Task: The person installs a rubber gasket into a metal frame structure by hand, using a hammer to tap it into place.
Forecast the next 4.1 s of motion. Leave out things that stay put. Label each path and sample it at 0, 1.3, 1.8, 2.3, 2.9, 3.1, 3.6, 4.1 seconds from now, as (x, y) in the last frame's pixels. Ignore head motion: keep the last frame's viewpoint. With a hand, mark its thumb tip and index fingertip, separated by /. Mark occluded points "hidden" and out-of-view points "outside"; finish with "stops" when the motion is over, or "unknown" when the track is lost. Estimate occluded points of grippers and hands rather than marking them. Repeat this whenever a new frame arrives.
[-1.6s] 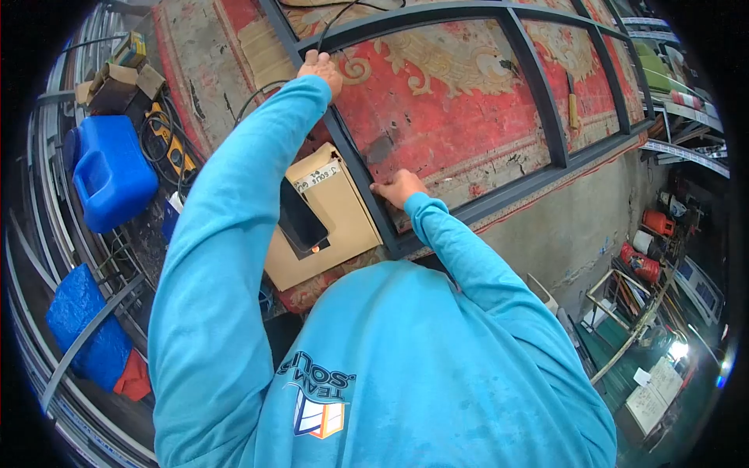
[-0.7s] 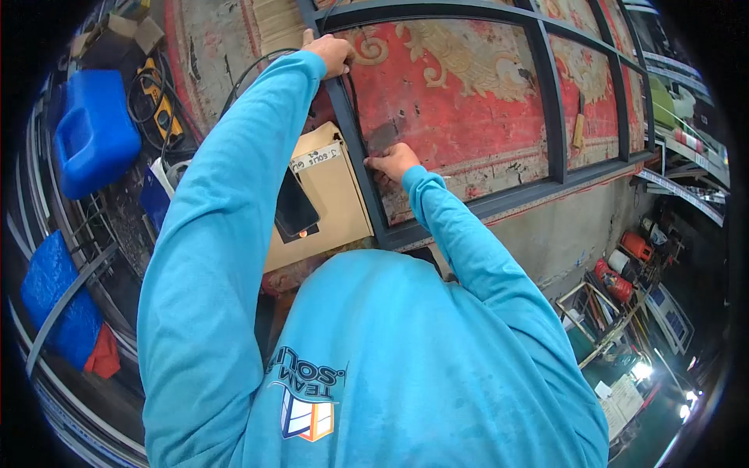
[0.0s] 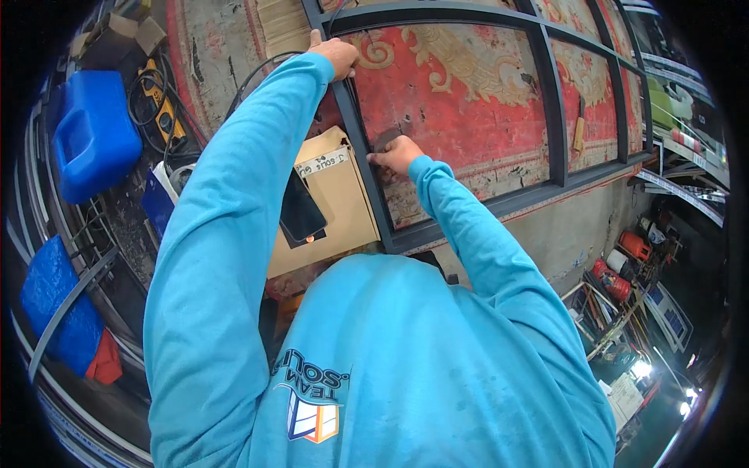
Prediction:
black rubber gasket strip: (356, 99) (346, 4) outside outside outside outside (351, 1) (344, 7)
left hand: (350, 71)/(353, 67) (353, 73)/(353, 71) (353, 86)/(353, 76) (353, 86)/(349, 78) (347, 84)/(350, 76) (349, 82)/(350, 75) (348, 77)/(354, 74) (349, 93)/(352, 77)
right hand: (369, 159)/(384, 164) (362, 131)/(371, 138) (359, 122)/(367, 129) (357, 112)/(365, 119) (354, 102)/(363, 113) (354, 97)/(365, 108) (353, 95)/(364, 105) (357, 113)/(368, 112)

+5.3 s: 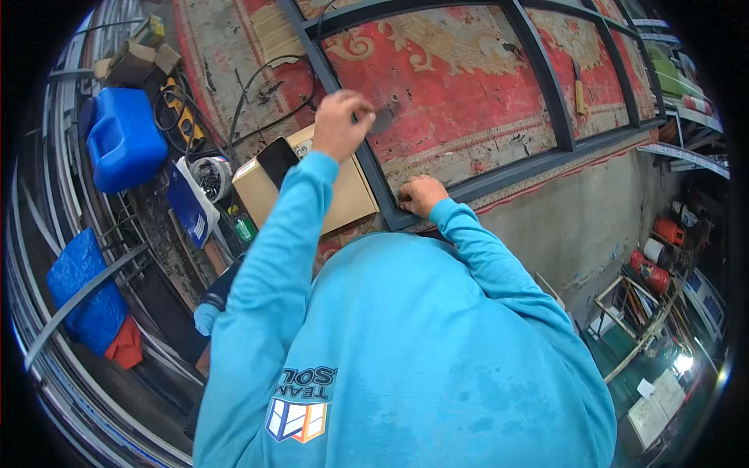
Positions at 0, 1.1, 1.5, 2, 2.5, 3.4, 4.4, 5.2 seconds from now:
black rubber gasket strip: (324, 12) (324, 12) (324, 12) (324, 12) outside outside outside outside
left hand: (372, 116)/(369, 110) (419, 215)/(412, 208) (433, 172)/(414, 158) (345, 68)/(326, 54) (332, 56)/(316, 40) (317, 25)/(310, 24) (317, 25)/(310, 26) (318, 29)/(308, 30)
right hand: (404, 207)/(403, 198) (489, 149)/(486, 144) (479, 130)/(474, 124) (330, 17)/(318, 7) (314, 15)/(313, 13) (336, 74)/(343, 79) (327, 66)/(342, 76) (324, 54)/(333, 67)

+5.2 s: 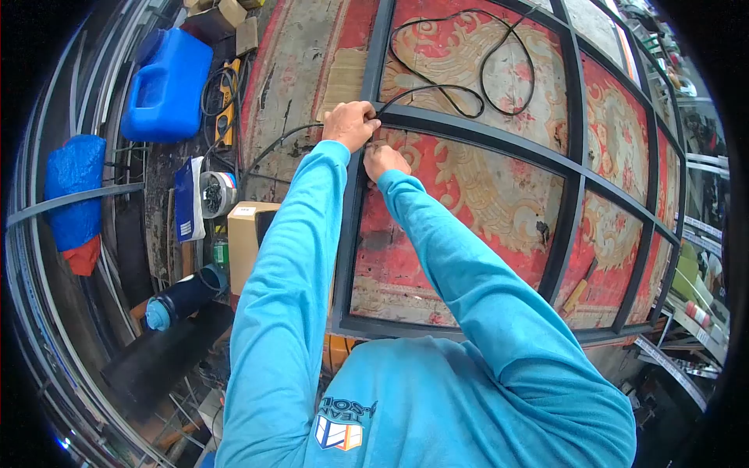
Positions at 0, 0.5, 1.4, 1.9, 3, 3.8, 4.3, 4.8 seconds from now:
black rubber gasket strip: (456, 87) (455, 85) (467, 88) (471, 89) (474, 90) (469, 86) (463, 85) (463, 87)
left hand: (379, 122)/(370, 115) (379, 115)/(370, 109) (377, 122)/(370, 119) (379, 119)/(371, 116) (377, 122)/(371, 120) (376, 123)/(371, 118) (374, 159)/(370, 132) (373, 156)/(371, 125)
right hand: (371, 146)/(373, 159) (371, 140)/(371, 154) (380, 129)/(379, 148) (376, 132)/(377, 151) (372, 147)/(373, 170) (360, 256)/(365, 253) (387, 251)/(389, 247) (408, 113)/(392, 94)

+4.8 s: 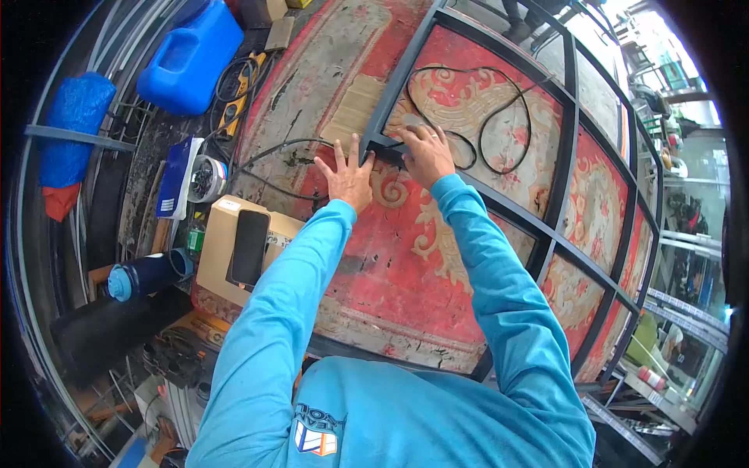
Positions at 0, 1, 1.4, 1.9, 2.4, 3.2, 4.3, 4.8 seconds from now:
black rubber gasket strip: (463, 139) (474, 191) (477, 195) (478, 194) stops
left hand: (365, 184)/(371, 154) (369, 159)/(372, 154) (370, 160)/(373, 156) (371, 162)/(374, 158) (367, 175)/(373, 155) (366, 173)/(376, 154) (368, 180)/(385, 158) (371, 176)/(373, 156)
right hand: (409, 152)/(400, 131) (393, 165)/(394, 164) (400, 172)/(391, 159) (397, 176)/(387, 158) (403, 178)/(392, 159) (406, 182)/(396, 163) (413, 181)/(402, 166) (424, 191)/(416, 168)

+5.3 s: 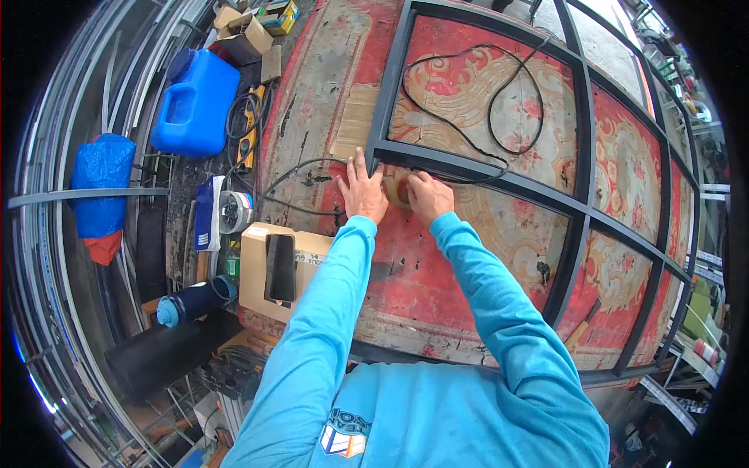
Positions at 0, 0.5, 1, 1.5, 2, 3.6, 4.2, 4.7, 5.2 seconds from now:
black rubber gasket strip: (494, 177) (496, 174) (496, 175) (495, 175) (519, 163) (571, 302) (543, 227) (520, 225) (521, 223)
left hand: (379, 186)/(382, 166) (376, 189)/(381, 162) (387, 178)/(388, 167) (417, 177)/(413, 164) (526, 184)/(528, 171) (554, 293)/(557, 285) (477, 206)/(468, 201) (419, 165)/(419, 167) (403, 163)/(408, 166)
right hand: (412, 191)/(413, 184) (413, 188)/(410, 170) (470, 286)/(475, 263) (471, 286)/(476, 263) (472, 286)/(476, 263) (628, 310)/(624, 313) (611, 252)/(616, 247) stops

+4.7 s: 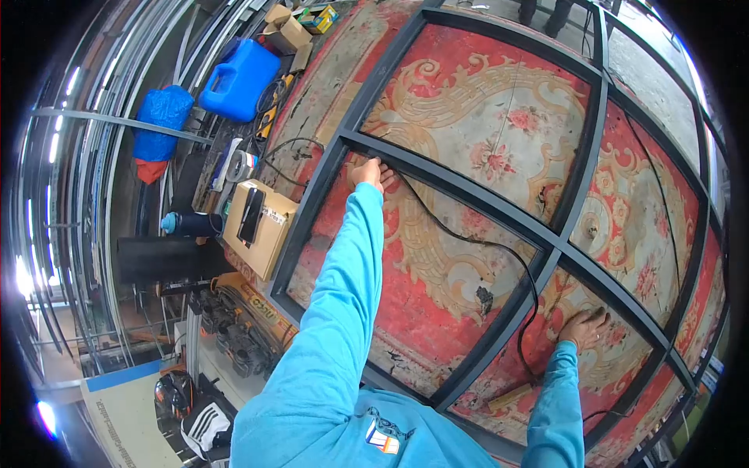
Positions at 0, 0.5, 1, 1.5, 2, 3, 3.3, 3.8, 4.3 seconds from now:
left hand: (380, 157)/(383, 160) (368, 153)/(372, 157) (373, 154)/(375, 157) (375, 156)/(374, 158) (379, 161)/(377, 157) (385, 161)/(382, 156) (369, 151)/(364, 148) (355, 147)/(368, 132) (396, 160)/(390, 140)

